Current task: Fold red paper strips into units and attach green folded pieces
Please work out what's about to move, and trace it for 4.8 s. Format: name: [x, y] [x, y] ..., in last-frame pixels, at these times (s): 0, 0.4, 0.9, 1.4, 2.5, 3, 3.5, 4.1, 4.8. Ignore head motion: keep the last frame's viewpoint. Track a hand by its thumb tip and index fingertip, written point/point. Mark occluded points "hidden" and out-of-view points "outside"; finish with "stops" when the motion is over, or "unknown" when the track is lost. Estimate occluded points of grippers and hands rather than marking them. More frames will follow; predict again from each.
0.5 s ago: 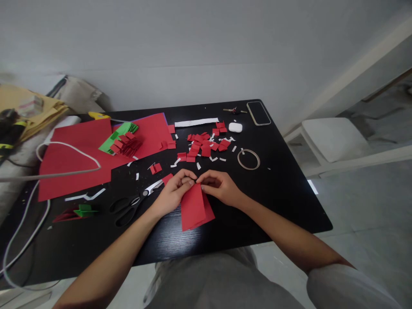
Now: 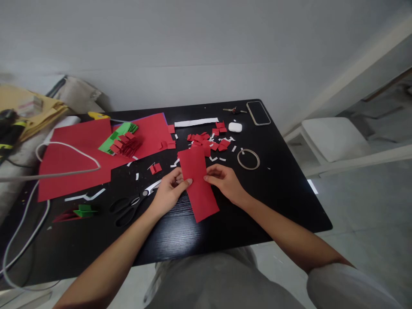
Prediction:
creased red paper sheet: [198, 183] [196, 179] [197, 179] [192, 194] [200, 183] [200, 183] [197, 182] [197, 178] [197, 184]
red and green folded paper strip: hidden hidden hidden hidden [171, 185] [173, 190] [181, 165] stops
left hand: [194, 179]/[193, 175] [193, 178]/[191, 177] [194, 177]/[190, 176] [190, 178]/[191, 180] [166, 168]/[168, 166] [171, 180]/[180, 178] [180, 172]/[183, 170] [189, 178]/[187, 173] [190, 178]/[189, 172]
right hand: [203, 178]/[205, 174] [203, 179]/[204, 174] [205, 177]/[206, 173] [208, 180]/[202, 174] [208, 172]/[206, 169] [208, 173]/[206, 170] [207, 174]/[206, 164] [207, 176]/[205, 165] [205, 179]/[202, 168]

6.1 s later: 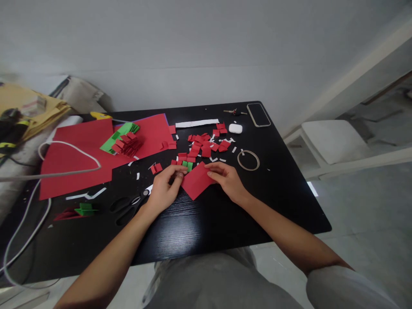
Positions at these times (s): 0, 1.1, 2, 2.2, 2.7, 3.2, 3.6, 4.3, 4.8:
creased red paper sheet: [198, 181] [203, 186] [199, 194] [197, 193] [198, 193] [199, 193] [198, 194] [199, 196] [198, 199]
red and green folded paper strip: [182, 165] [183, 171] [193, 181] stops
left hand: [182, 173]/[187, 170] [182, 172]/[180, 164] [191, 179]/[190, 176] [190, 178]/[189, 176] [193, 181]/[190, 179] stops
right hand: [207, 173]/[204, 167] [202, 179]/[204, 170] [201, 182]/[199, 172] [203, 185]/[197, 174] [200, 183]/[198, 174] [201, 181]/[200, 174] [201, 180]/[199, 174] [202, 180]/[201, 179] [208, 184]/[198, 179]

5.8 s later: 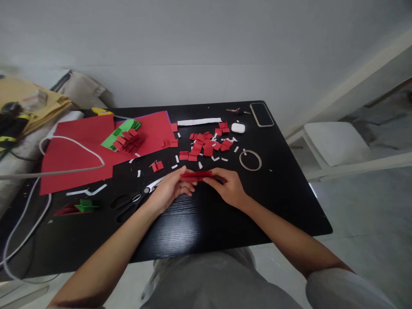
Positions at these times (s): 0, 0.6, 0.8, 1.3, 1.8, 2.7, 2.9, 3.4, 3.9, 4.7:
creased red paper sheet: [196, 175] [196, 172] [198, 177] [198, 174] [198, 175] [201, 192] stops
left hand: [190, 169]/[195, 176] [193, 179]/[196, 176] [193, 181]/[195, 179] [193, 181]/[192, 183] [194, 183]/[194, 182] [189, 184]/[194, 172] [193, 183]/[198, 177] [191, 181]/[196, 176] [193, 181]/[194, 179] [189, 182]/[195, 179]

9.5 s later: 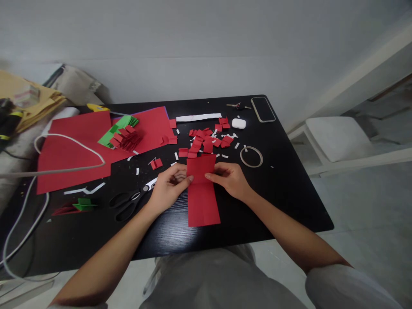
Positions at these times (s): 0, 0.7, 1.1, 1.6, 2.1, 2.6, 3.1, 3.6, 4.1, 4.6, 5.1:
creased red paper sheet: [202, 187] [203, 200] [205, 201] [206, 201] [205, 199] [205, 203] [203, 197] stops

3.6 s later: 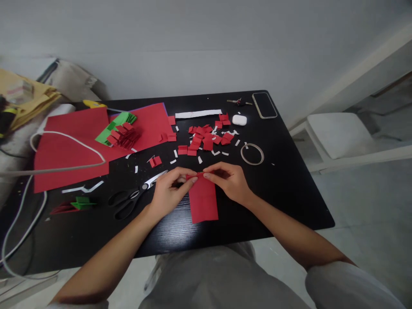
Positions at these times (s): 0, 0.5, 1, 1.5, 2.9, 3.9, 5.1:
creased red paper sheet: [203, 197] [203, 197] [203, 197] [203, 197] [189, 151] [199, 151] [198, 154]
left hand: [196, 178]/[195, 176] [195, 176]/[195, 174] [195, 177]/[196, 176] [193, 175]/[194, 174] [192, 166]/[199, 175] [195, 176]/[193, 163] [195, 177]/[194, 169]
right hand: [203, 175]/[204, 172] [203, 177]/[203, 173] [201, 177]/[201, 174] [202, 175]/[201, 170] [205, 173]/[207, 169] [205, 173]/[209, 157] [206, 174]/[206, 166]

